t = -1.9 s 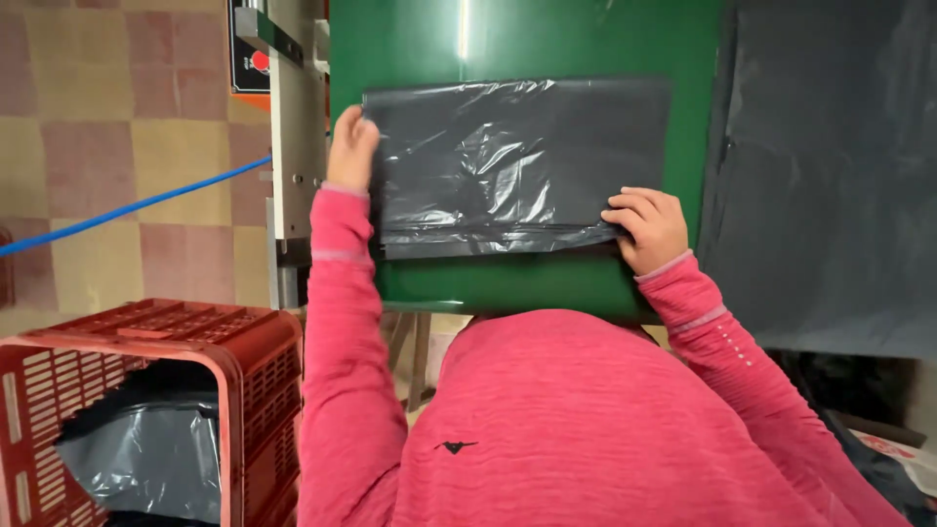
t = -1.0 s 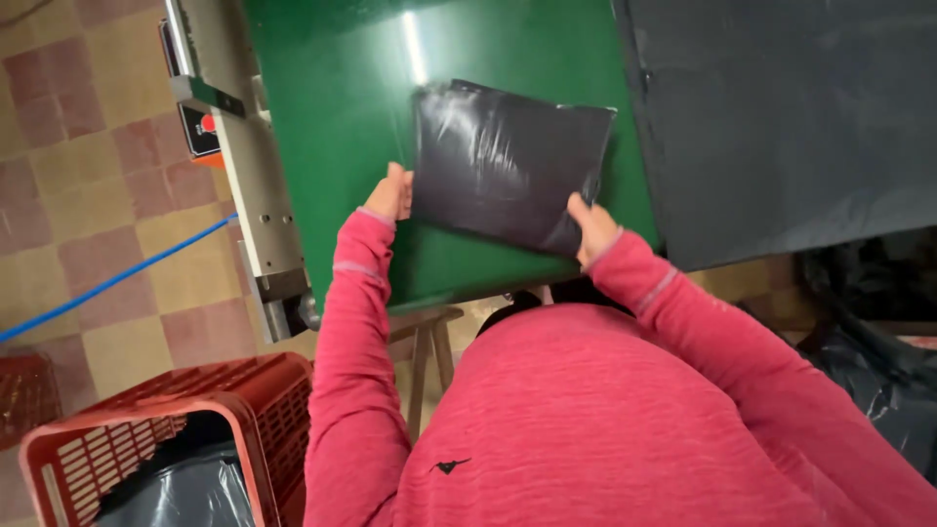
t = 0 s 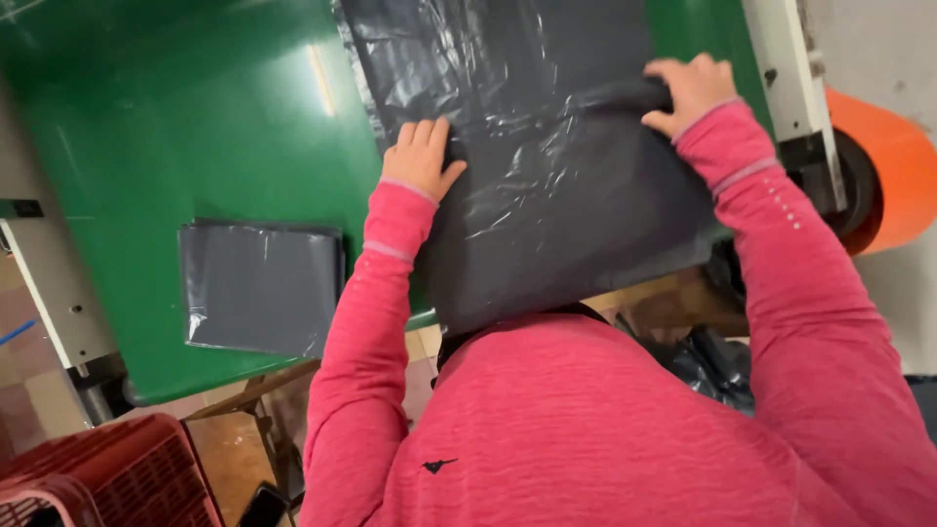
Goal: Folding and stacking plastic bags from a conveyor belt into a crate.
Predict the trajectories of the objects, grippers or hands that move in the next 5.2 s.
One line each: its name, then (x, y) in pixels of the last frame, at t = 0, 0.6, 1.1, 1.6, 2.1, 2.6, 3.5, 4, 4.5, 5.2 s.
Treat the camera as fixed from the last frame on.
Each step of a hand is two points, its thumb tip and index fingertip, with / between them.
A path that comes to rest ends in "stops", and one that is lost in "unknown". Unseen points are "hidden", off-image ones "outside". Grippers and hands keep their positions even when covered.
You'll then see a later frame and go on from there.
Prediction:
black plastic bag bundle: (542, 132) (529, 129) (509, 89) (489, 74) (523, 86) (527, 130) (616, 144) (628, 137) (334, 244) (268, 280)
left hand: (463, 167)/(444, 125) (444, 173)/(430, 154) (293, 48)/(328, 60) (347, 76)/(326, 61) (354, 45)/(417, 46) (406, 140)/(368, 125) (526, 110)/(527, 151) (553, 122)/(532, 111) (216, 289)/(208, 294) (233, 285)/(177, 274)

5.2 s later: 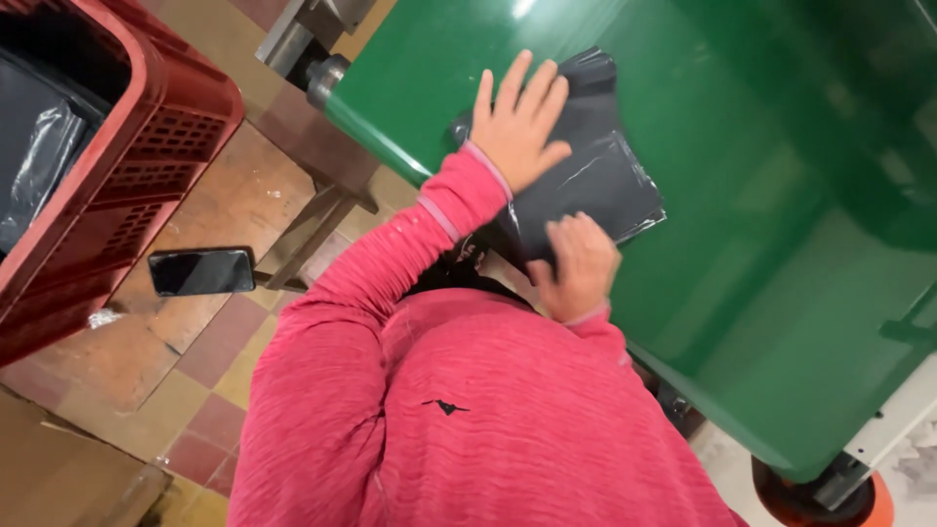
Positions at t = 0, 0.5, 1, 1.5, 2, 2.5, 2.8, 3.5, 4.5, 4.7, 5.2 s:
black plastic bag bundle: (578, 168) (580, 163) (244, 190) outside outside outside stops
black plastic bag bundle: hidden hidden hidden hidden hidden (658, 20) (658, 20) (566, 237) (668, 133) (632, 107) (629, 100)
black plastic bag bundle: hidden hidden hidden hidden hidden hidden (888, 236) (722, 324) (779, 291) stops
left hand: (564, 141)/(557, 81) (575, 98)/(559, 75) outside outside outside (15, 213)/outside (417, 256)/(419, 238) (440, 252)/(426, 246) outside (447, 95)/(411, 75) (423, 133)/(399, 118)
right hand: (536, 253)/(559, 229) (542, 266)/(548, 214) (301, 169)/(295, 143) outside (15, 376)/outside (270, 301)/(261, 272) (560, 319)/(557, 308) (640, 405)/(635, 399) (653, 227)/(649, 211) (639, 203)/(645, 205) (657, 207)/(662, 214)

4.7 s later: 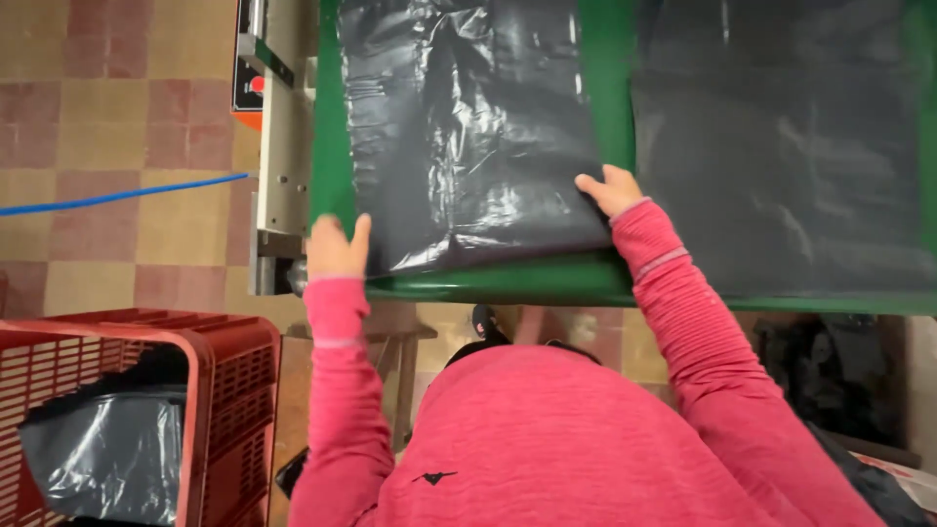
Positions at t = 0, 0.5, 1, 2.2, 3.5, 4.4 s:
black plastic bag bundle: (471, 135) (463, 133) (470, 95) (461, 171) (515, 231) (518, 207)
black plastic bag bundle: (783, 143) (783, 143) (783, 143) (783, 143) (783, 143) (755, 133)
left hand: (369, 219)/(343, 225) (377, 253)/(356, 256) (513, 151)/(498, 116) (465, 148)/(451, 109) (429, 213)/(414, 220) (664, 97)/(668, 71)
right hand: (577, 179)/(587, 176) (593, 171)/(604, 173) (541, 10)/outside (457, 164)/(462, 122) (564, 283)/(551, 281) (850, 106)/(856, 74)

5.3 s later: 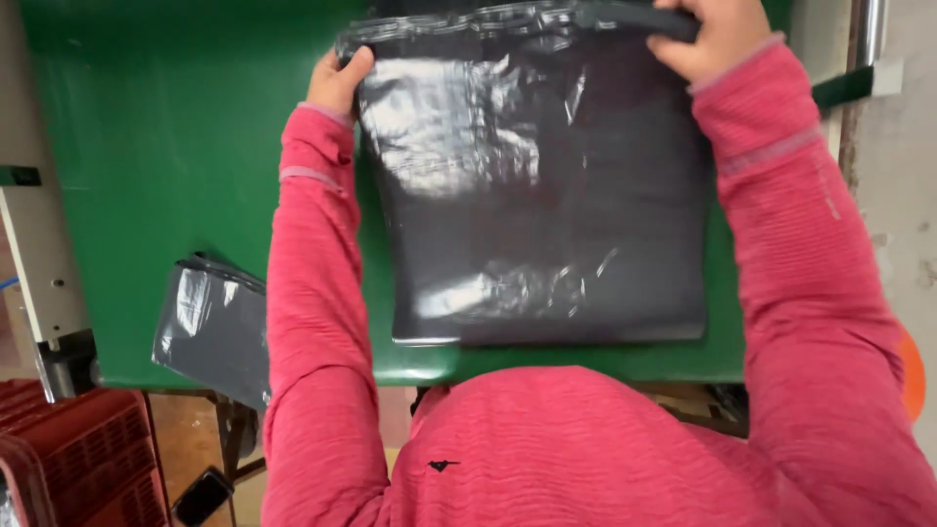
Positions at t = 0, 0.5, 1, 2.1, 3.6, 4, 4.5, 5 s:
black plastic bag bundle: (539, 176) (544, 156) (539, 192) (574, 270) (295, 296) (296, 302) (112, 417) outside
left hand: (374, 61)/(374, 53) (399, 62)/(378, 55) (384, 125)/(442, 118) (533, 254)/(535, 286) (185, 296)/(181, 297) (201, 298)/(183, 290) (3, 478)/outside unknown
right hand: (652, 45)/(656, 17) (612, 3)/outside (626, 149)/(623, 142) (576, 357)/(571, 354) (316, 334)/(320, 311) (323, 349)/(331, 312) (142, 393)/(129, 380) outside

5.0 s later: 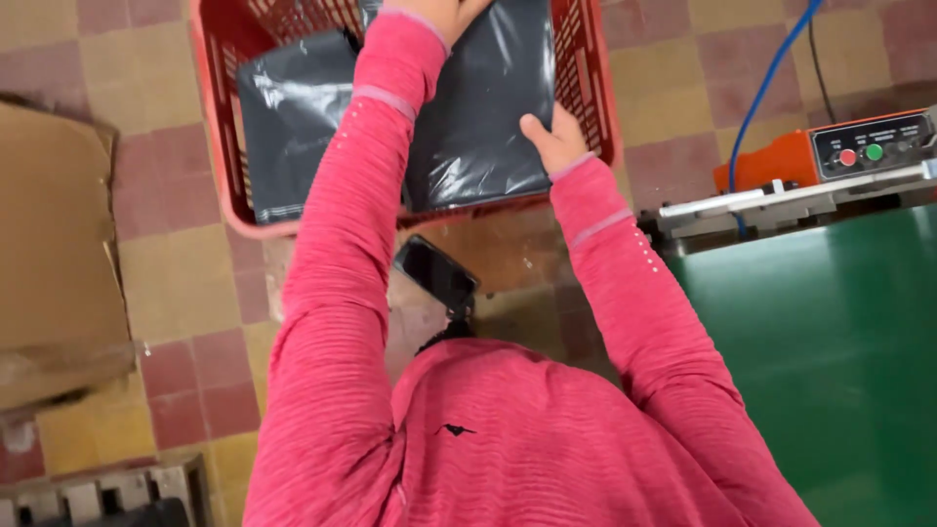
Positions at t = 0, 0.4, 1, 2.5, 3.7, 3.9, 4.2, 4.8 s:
black plastic bag bundle: (480, 102) (470, 117) (499, 121) stops
black plastic bag bundle: hidden hidden hidden (732, 392) (844, 353) (855, 349) stops
right hand: (524, 117)/(526, 93) (499, 155)/(495, 144) (470, 265)/(469, 224) outside outside outside outside outside

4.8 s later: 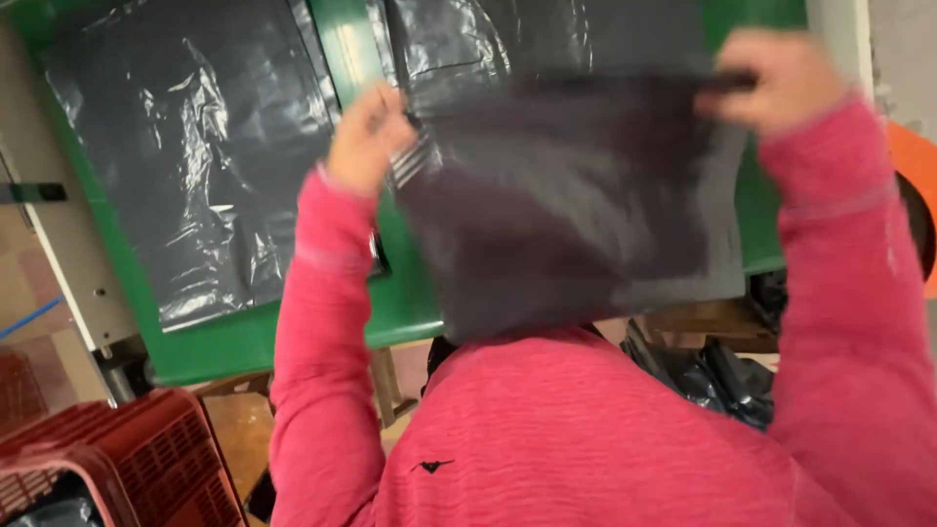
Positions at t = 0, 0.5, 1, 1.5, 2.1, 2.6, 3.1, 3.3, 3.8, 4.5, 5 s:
black plastic bag bundle: (205, 158) (205, 158) (205, 158) (205, 158) (205, 158) (205, 158) (205, 158) (205, 158) (237, 146) (234, 138) (197, 221)
black plastic bag bundle: (571, 161) (552, 78) (538, 70) (544, 150) (565, 170) (631, 157) (623, 162) stops
left hand: (409, 115)/(407, 110) (414, 77)/(405, 85) (516, 69)/(509, 45) (349, 100)/(387, 104) (536, 284)/(518, 275) (548, 157)/(533, 152) (283, 206)/(247, 190) (167, 270)/(130, 271) (175, 261)/(148, 250) (226, 166)/(212, 145) (44, 181)/(112, 174)
right hand: (695, 96)/(716, 86) outside outside (663, 189)/(643, 189) (528, 281)/(525, 250) (682, 220)/(675, 219) (521, 148)/(529, 123) (324, 58)/(335, 30) outside outside (285, 196)/(270, 201)

